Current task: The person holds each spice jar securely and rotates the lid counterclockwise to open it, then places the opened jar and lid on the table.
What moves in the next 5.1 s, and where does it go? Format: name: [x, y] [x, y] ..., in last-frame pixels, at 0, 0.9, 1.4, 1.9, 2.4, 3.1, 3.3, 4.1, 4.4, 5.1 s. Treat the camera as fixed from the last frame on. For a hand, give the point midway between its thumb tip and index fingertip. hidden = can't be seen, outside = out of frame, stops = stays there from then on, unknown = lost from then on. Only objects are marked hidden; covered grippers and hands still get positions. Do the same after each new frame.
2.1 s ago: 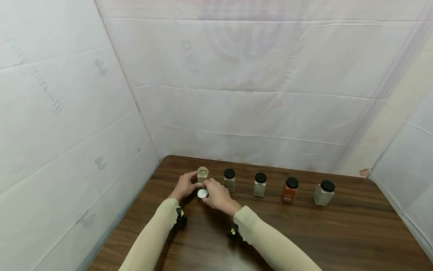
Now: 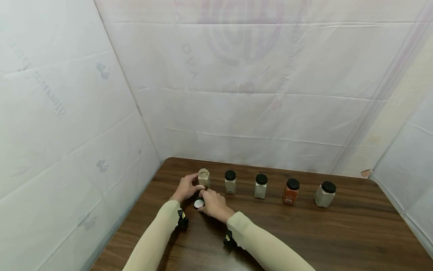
left hand: [199, 181] [198, 181] [197, 181] [196, 181] [195, 181] [196, 184] [200, 184] [218, 184] [221, 183] [222, 182]
right hand: [193, 205] [196, 196] [198, 192] [200, 190] [206, 187] [219, 180] [223, 177] stops

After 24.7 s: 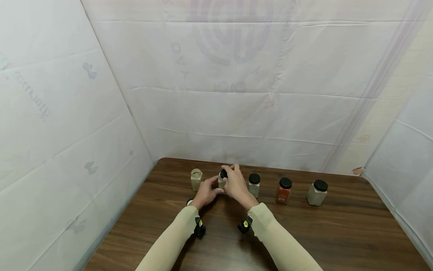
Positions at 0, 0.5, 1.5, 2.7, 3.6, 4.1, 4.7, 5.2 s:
black jar lid with white lining: [223, 174] [225, 174] [227, 180] [228, 193] [226, 197] [225, 200] [224, 201] [222, 204]
right hand: [216, 172] [217, 172] [219, 181] [219, 194] [218, 198] [218, 200] [217, 202] [215, 205]

